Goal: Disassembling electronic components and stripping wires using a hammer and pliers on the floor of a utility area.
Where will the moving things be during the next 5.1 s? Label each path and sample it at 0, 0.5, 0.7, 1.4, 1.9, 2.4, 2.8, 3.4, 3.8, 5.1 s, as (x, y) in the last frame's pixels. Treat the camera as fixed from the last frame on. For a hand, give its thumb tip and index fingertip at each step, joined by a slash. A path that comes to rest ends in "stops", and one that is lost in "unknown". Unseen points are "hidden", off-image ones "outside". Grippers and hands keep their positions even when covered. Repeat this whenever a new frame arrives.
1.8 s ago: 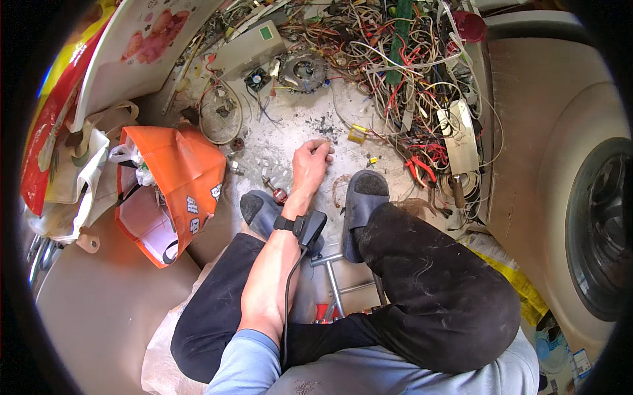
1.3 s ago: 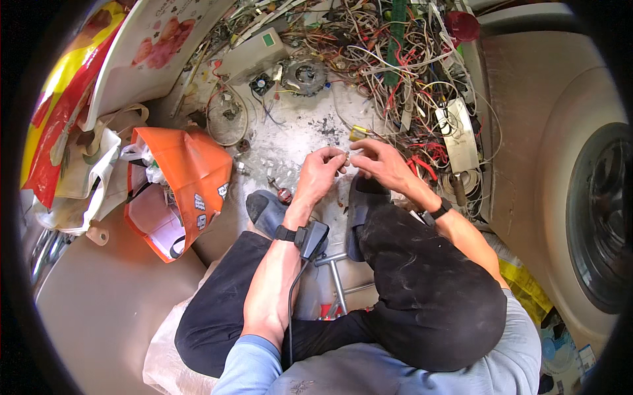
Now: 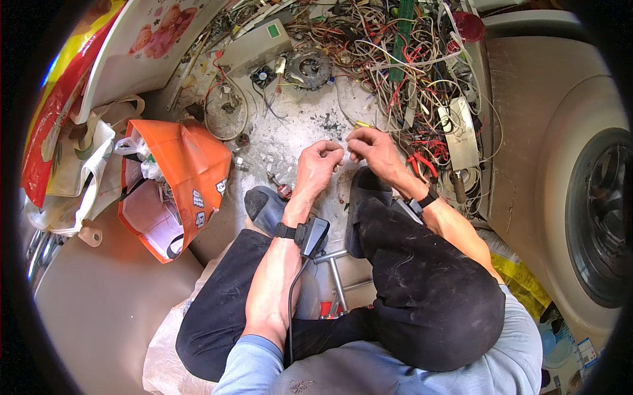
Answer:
small copper wire coil: (345, 150) (347, 149) (339, 147) (349, 158) (343, 164) (345, 153) (336, 146) (345, 154) (340, 162) (347, 154)
left hand: (341, 154)/(342, 151) (343, 153)/(339, 149) (338, 150)/(336, 148) (344, 160)/(345, 156) (340, 157)/(342, 158) (342, 156)/(347, 149) (329, 145)/(331, 143) (343, 157)/(345, 150) (342, 160)/(342, 157) (326, 151)/(334, 143)
right hand: (351, 144)/(346, 141) (352, 149)/(352, 146) (358, 140)/(358, 137) (353, 154)/(351, 152) (361, 141)/(358, 141) (352, 150)/(350, 154) (359, 148)/(357, 150) (351, 155)/(351, 155) (359, 152)/(360, 150) (350, 156)/(349, 150)

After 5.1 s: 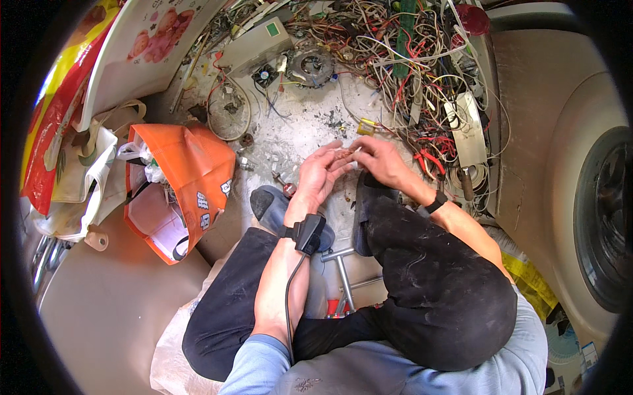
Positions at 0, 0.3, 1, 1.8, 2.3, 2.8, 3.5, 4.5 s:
small copper wire coil: (353, 152) (364, 154) (369, 164) (370, 141) (469, 263) (446, 343) hidden (288, 266)
left hand: (331, 149)/(340, 141) (342, 157)/(347, 154) (350, 165)/(351, 160) (353, 92)/(345, 109) (479, 254)/(457, 240) (452, 334)/(425, 323) (372, 329)/(385, 320) (275, 294)/(287, 257)
right hand: (356, 154)/(354, 148) (372, 156)/(372, 152) (377, 161)/(377, 157) (365, 224)/(369, 147) (538, 273)/(520, 215) unknown

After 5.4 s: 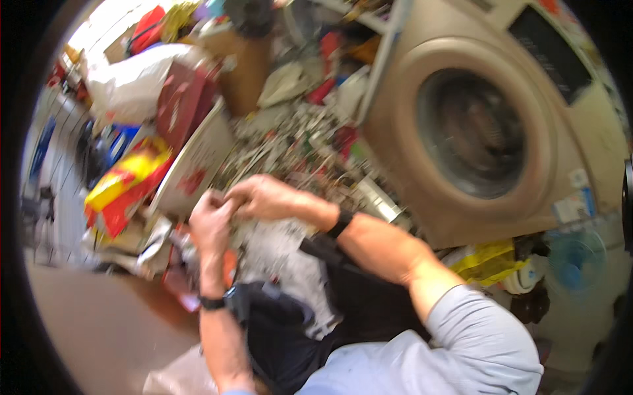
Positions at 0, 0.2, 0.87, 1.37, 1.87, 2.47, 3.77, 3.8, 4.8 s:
left hand: (231, 198)/(227, 204) (251, 181)/(248, 199) (274, 210)/(264, 208) (250, 220)/(243, 216) (253, 224)/(245, 218) (261, 225)/(253, 215) (267, 258)/(266, 242) stops
right hand: (238, 212)/(229, 202) (253, 204)/(251, 202) unknown

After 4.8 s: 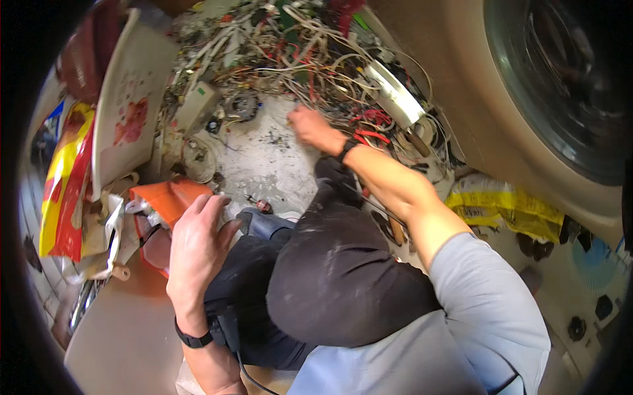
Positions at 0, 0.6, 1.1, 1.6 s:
yellow block capacitor: hidden outside (123, 203) (142, 224)
left hand: (236, 226)/(225, 203) (227, 188)/(218, 165) (129, 201)/(145, 186) (141, 210)/(157, 203)
right hand: (291, 125)/(290, 122) outside (145, 182)/(147, 162) (149, 199)/(166, 202)

